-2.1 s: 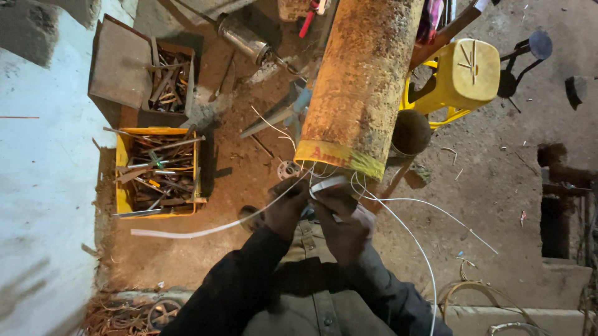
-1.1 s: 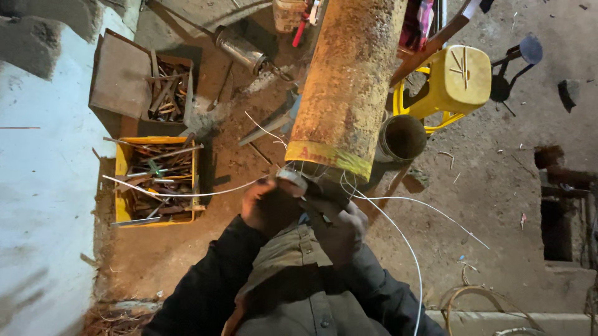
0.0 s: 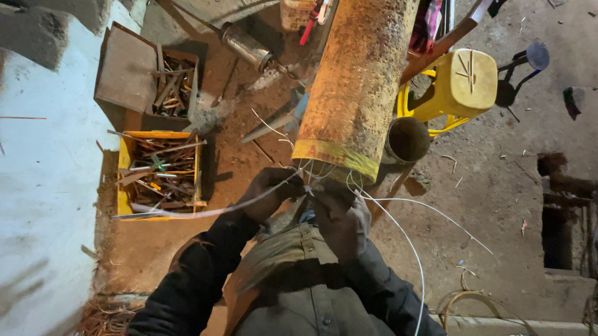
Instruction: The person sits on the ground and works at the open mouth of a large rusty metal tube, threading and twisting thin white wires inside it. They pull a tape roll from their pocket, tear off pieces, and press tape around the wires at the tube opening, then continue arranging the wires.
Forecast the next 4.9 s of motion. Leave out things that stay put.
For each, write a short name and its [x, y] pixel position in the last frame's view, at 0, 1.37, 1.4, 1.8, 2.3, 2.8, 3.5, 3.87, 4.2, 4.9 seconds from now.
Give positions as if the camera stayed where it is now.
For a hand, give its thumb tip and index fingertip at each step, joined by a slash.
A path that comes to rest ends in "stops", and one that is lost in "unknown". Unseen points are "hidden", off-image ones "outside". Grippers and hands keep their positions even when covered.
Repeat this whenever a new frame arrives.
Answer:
white tape roll: hidden [323, 177] [319, 171] [292, 178] [290, 193] hidden hidden hidden [324, 184] [285, 181]
left hand: [299, 188]/[301, 191] [305, 196]/[311, 189] [302, 195]/[309, 188] [316, 184]/[309, 183] [283, 189]/[292, 187] [301, 187]/[303, 188] [301, 183]/[297, 182] [302, 190]/[300, 181] [301, 191]/[306, 188] [307, 187]/[307, 179]

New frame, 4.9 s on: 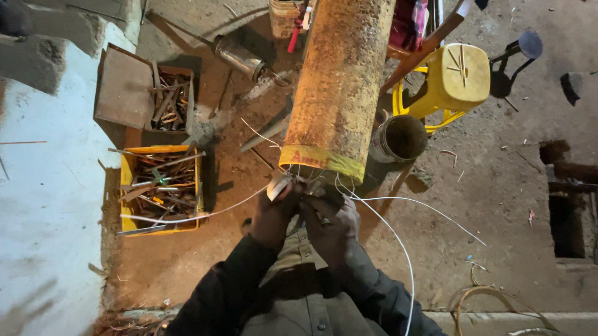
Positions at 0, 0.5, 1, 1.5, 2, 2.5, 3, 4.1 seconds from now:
white tape roll: [278, 188] [268, 192] [272, 192] [282, 191] [304, 193] [302, 188] [304, 184] [270, 182]
bunch of thin white wires: [298, 184] [297, 189] [299, 185] [300, 188] [300, 186] [296, 182] [289, 171] [288, 175]
left hand: [300, 193]/[300, 184] [288, 190]/[287, 189] [287, 190]/[287, 185] [294, 189]/[276, 196] [294, 188]/[300, 195] [301, 212]/[310, 204] [291, 190]/[297, 185] [277, 183]/[277, 171]
right hand: [304, 204]/[303, 194] [304, 205]/[307, 196] [304, 206]/[304, 197] [305, 206]/[304, 194] [305, 207]/[306, 198] [304, 207]/[303, 196] [298, 203]/[302, 180] [294, 192]/[297, 187]

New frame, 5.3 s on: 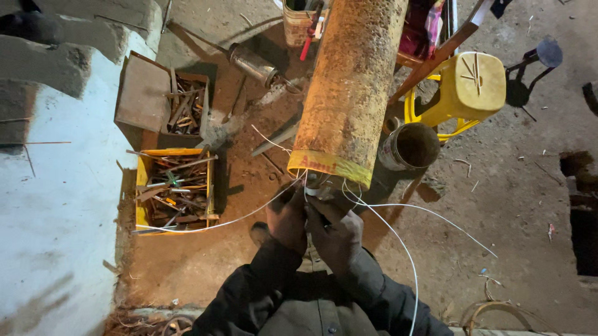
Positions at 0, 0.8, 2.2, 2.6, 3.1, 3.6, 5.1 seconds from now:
white tape roll: [316, 191] [309, 186] [309, 192] [294, 187] hidden hidden [284, 183]
left hand: [302, 185]/[308, 181] [305, 198]/[302, 186] [310, 202]/[318, 190] [308, 201]/[319, 195] [324, 209]/[320, 214] [289, 201]/[290, 194] [289, 187]/[299, 181]
right hand: [308, 208]/[311, 199] [308, 207]/[311, 199] [309, 209]/[310, 201] [308, 209]/[309, 199] [311, 207]/[312, 196] [309, 210]/[310, 196] [303, 207]/[304, 189]

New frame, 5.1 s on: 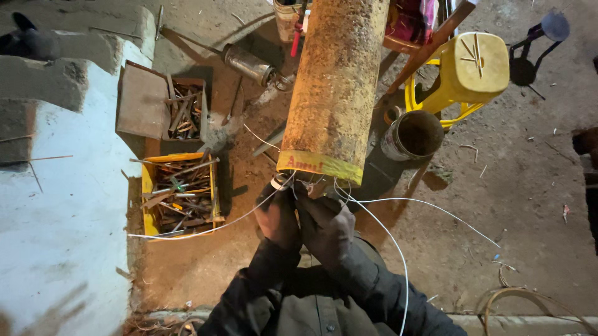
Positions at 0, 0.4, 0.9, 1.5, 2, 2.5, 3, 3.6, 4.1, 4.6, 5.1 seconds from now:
white tape roll: [279, 181] [280, 180] [310, 186] [313, 184] [303, 178] [289, 186] [283, 184] [295, 178] [294, 185] [307, 184] [305, 178]
left hand: [284, 185]/[295, 178] [293, 187]/[298, 182] [307, 184]/[321, 180] [301, 200]/[311, 191] [307, 189]/[307, 191] [289, 186]/[291, 179] [283, 179]/[290, 177] [305, 185]/[318, 184] [295, 197]/[290, 185] [298, 194]/[302, 187] [310, 186]/[309, 179]
right hand: [298, 205]/[297, 186] [301, 205]/[299, 190] [307, 208]/[307, 198] [309, 208]/[308, 202] [309, 210]/[306, 203] [303, 204]/[303, 198] [305, 206]/[304, 193] [307, 208]/[307, 196] [307, 208]/[307, 198] [307, 208]/[307, 199] [311, 208]/[309, 202]

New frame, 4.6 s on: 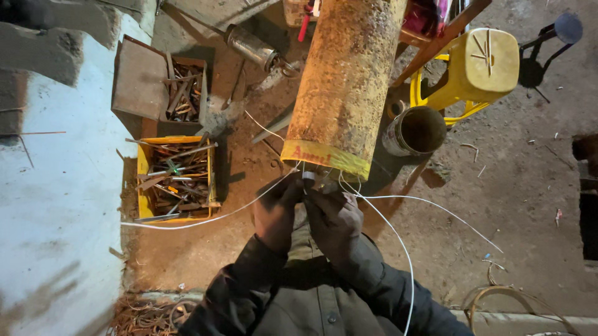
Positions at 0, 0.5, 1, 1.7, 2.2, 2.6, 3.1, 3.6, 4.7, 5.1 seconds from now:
white tape roll: [308, 175] [307, 170] [278, 187] [304, 181] [306, 176] [307, 175] hidden hidden [331, 188] [321, 182]
bunch of thin white wires: [303, 175] [298, 168] [293, 174] [300, 178] [302, 173] [304, 172] [312, 173] [317, 170] [327, 163] [323, 162]
left hand: [299, 185]/[303, 178] [311, 178]/[310, 171] [288, 186]/[290, 182] [298, 183]/[293, 188] [304, 185]/[308, 181] [307, 184]/[311, 179] [311, 186]/[323, 188] [313, 187]/[308, 181] [326, 185]/[318, 177] [314, 179]/[319, 173]
right hand: [308, 200]/[309, 191] [311, 199]/[310, 194] [305, 196]/[303, 184] [310, 201]/[307, 189] [312, 200]/[310, 187] [313, 183]/[311, 162] [324, 186]/[321, 174] [329, 181]/[333, 185] [346, 164]/[341, 163] [334, 158]/[333, 155]

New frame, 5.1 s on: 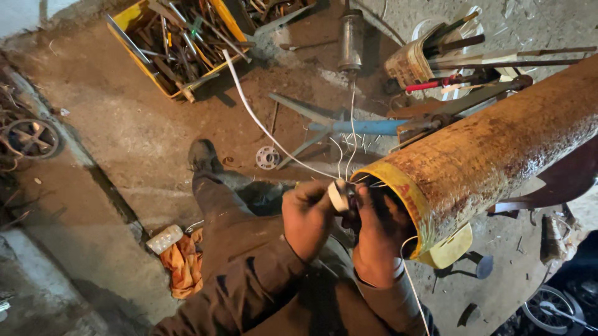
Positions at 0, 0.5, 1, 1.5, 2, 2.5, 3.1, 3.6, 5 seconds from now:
white tape roll: [339, 196] [336, 176] [340, 195] [334, 188] [328, 182] [337, 171] [338, 203] [332, 179] [331, 191]
bunch of thin white wires: [351, 184] [350, 187] [343, 186] [347, 183] [343, 184] [342, 184] [345, 183] [343, 186] [341, 176]
left hand: [339, 188]/[345, 189] [334, 186]/[348, 189] [330, 203]/[328, 159] [331, 207]/[346, 187] [329, 179]/[337, 188] [334, 191]/[309, 153] [325, 212]/[330, 186] [328, 205]/[331, 192] [344, 201]/[330, 156]
right hand: [364, 192]/[362, 188] [358, 194]/[352, 184] [357, 191]/[360, 182] [358, 190]/[355, 183] [354, 192]/[354, 181] [347, 193]/[351, 185] [355, 193]/[361, 189] [360, 188]/[357, 181] [345, 178]/[345, 168]

